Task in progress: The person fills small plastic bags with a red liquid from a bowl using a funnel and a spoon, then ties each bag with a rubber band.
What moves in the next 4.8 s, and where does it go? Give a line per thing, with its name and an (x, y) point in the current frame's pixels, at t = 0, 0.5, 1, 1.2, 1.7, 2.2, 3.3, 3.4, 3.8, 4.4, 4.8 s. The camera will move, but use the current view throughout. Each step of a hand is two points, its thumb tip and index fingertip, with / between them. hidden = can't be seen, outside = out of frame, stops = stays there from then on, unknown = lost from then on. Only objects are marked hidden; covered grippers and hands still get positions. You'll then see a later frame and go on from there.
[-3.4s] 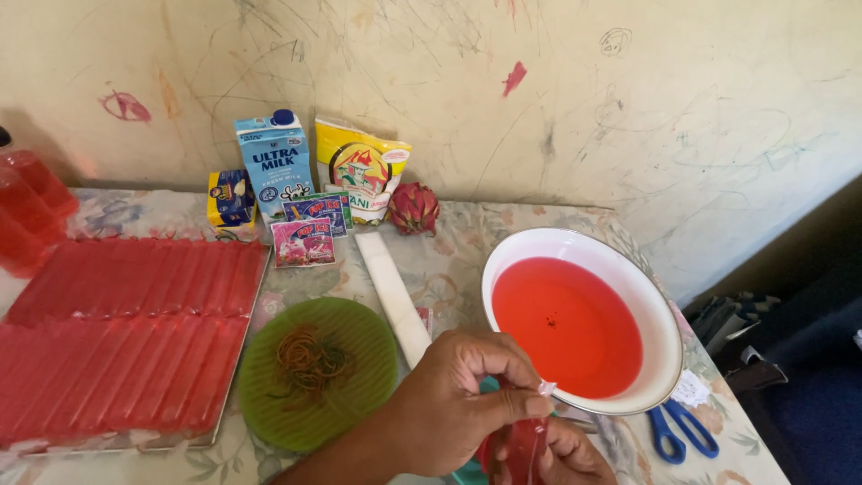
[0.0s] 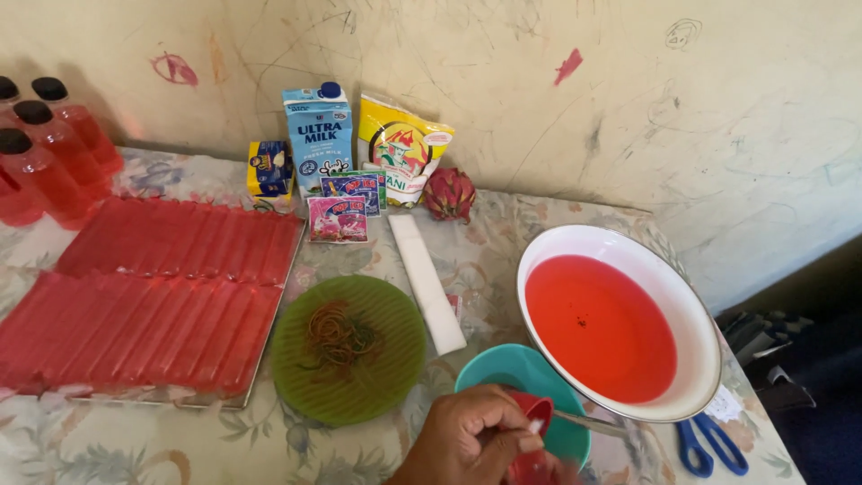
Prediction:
small plastic bag of red liquid: (535, 465) (528, 472) (509, 473) (492, 471) (342, 431) (289, 385) (459, 376) (476, 384) (479, 415) (481, 425) (479, 425)
thin rubber band: hidden hidden hidden hidden hidden hidden (491, 355) (498, 372) hidden hidden hidden
left hand: (535, 435)/(530, 443) (533, 441)/(529, 449) (510, 443)/(506, 448) (493, 442)/(488, 450) (335, 399)/(345, 401) (260, 353)/(269, 359) (445, 328)/(440, 347) (459, 333)/(454, 351) (463, 362)/(454, 380) (454, 371)/(437, 383) (450, 371)/(440, 388)

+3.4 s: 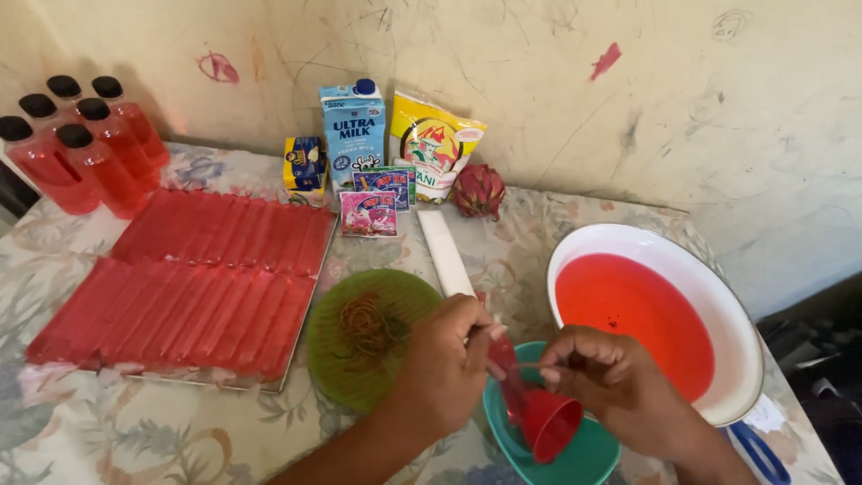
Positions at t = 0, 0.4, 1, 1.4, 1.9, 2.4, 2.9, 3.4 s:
small plastic bag of red liquid: (508, 375) (509, 406) (510, 416) (508, 416) (510, 415) (508, 416) (512, 407) (585, 373)
left hand: (492, 324)/(486, 341) (493, 354)/(484, 370) (483, 362)/(466, 373) (479, 362)/(470, 378) (487, 361)/(477, 379) (478, 365)/(471, 380) (503, 384)/(492, 393) (527, 320)/(514, 333)
right hand: (539, 369)/(542, 378) (506, 381)/(499, 384) (499, 389)/(486, 394) (501, 384)/(489, 394) (496, 383)/(484, 384) (491, 382)/(490, 389) (521, 359)/(516, 374) (514, 392)/(515, 393)

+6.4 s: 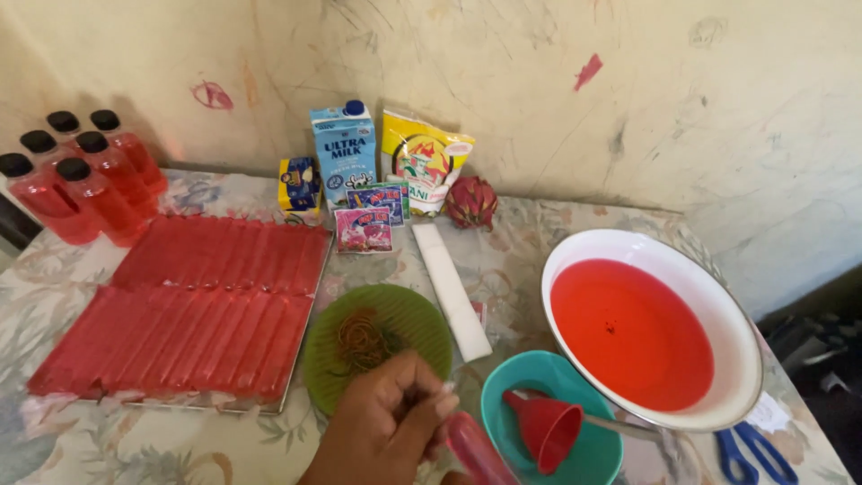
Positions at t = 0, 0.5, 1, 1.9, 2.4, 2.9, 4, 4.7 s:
small plastic bag of red liquid: (477, 450) (515, 475) outside (530, 463) (528, 461) (529, 456) (551, 449) (523, 428)
thin rubber band: hidden hidden (535, 462) (499, 470) (490, 472) hidden hidden hidden
left hand: (453, 399)/(438, 414) (512, 459)/(491, 461) (505, 468)/(499, 466) (518, 423)/(506, 425) (498, 401)/(488, 414) (501, 395)/(490, 414) (525, 379)/(514, 390) (521, 394)/(524, 403)

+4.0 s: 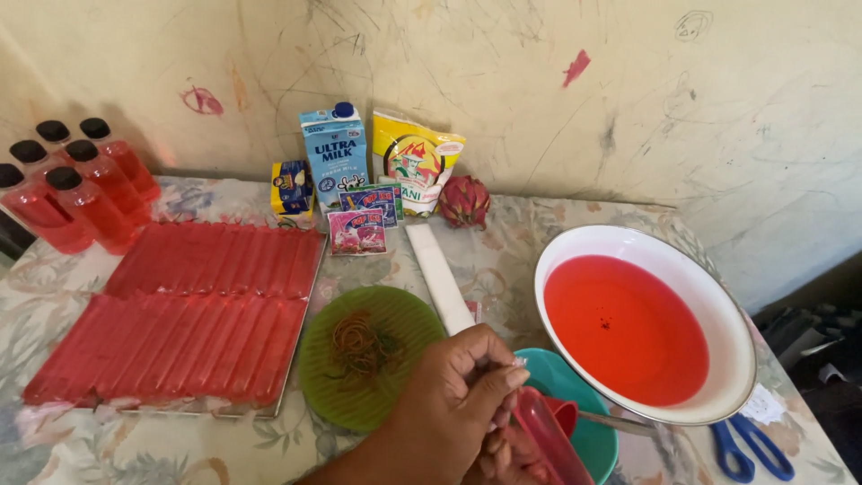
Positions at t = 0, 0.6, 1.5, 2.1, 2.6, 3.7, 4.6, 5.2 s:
small plastic bag of red liquid: (547, 435) (519, 416) (532, 427) (552, 421) hidden (556, 430) (559, 440) (555, 430)
left hand: (520, 367)/(509, 379) (515, 382)/(519, 391) (545, 386)/(537, 408) (568, 408)/(565, 417) (553, 405)/(555, 407) (540, 410)/(543, 436) (572, 453)/(569, 451) (545, 406)/(540, 406)
right hand: (474, 397)/(483, 415) (546, 406)/(537, 404) (558, 393)/(548, 390) (582, 380)/(575, 386) (577, 408)/(552, 376) (571, 415)/(564, 413) (567, 421)/(562, 431) (559, 400)/(560, 414)

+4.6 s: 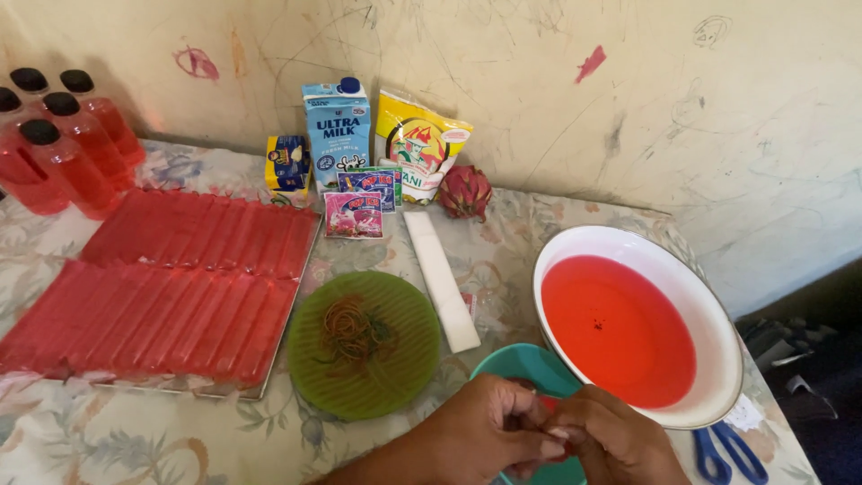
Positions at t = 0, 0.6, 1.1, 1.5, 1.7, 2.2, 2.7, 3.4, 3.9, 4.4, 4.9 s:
small plastic bag of red liquid: (555, 442) (552, 432) (550, 433) (545, 438) (544, 440) (557, 429) (546, 429) (541, 429) (535, 425) (541, 430) (549, 436)
left hand: (569, 456)/(564, 454) (548, 409)/(541, 408) (539, 423)/(548, 437) (549, 421)/(548, 422) (550, 420)/(556, 420) (557, 418)/(551, 425) (537, 414)/(540, 424) (537, 414)/(543, 421) (545, 414)/(538, 424) (548, 422)/(557, 426) (561, 452)/(562, 452)
right hand: (563, 423)/(557, 433) (554, 401)/(555, 416) (556, 403)/(560, 386) (557, 443)/(552, 405) (544, 450)/(530, 423) (575, 400)/(572, 415) (594, 386)/(593, 394) (597, 381)/(597, 395) (581, 394)/(579, 398) (549, 443)/(557, 441) (554, 428)/(547, 434)

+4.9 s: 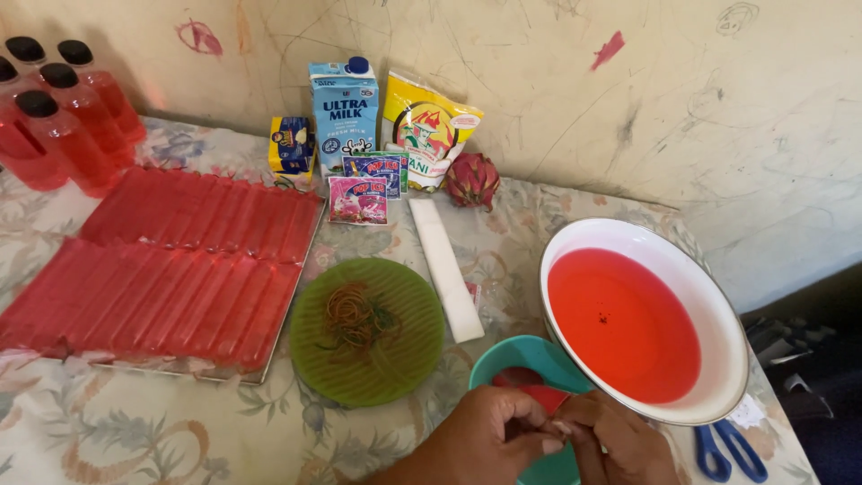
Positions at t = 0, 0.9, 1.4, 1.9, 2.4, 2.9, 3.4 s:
left hand: (567, 447)/(567, 447) (541, 427)/(533, 428) (560, 426)/(555, 433) (548, 445)/(545, 455) (558, 454)/(573, 448) (548, 457)/(542, 448) (553, 426)/(554, 418)
right hand: (561, 423)/(553, 428) (565, 419)/(564, 401) (566, 412)/(558, 406) (558, 435)/(554, 425) (565, 436)/(554, 425) (555, 461)/(549, 426) (559, 419)/(561, 424)

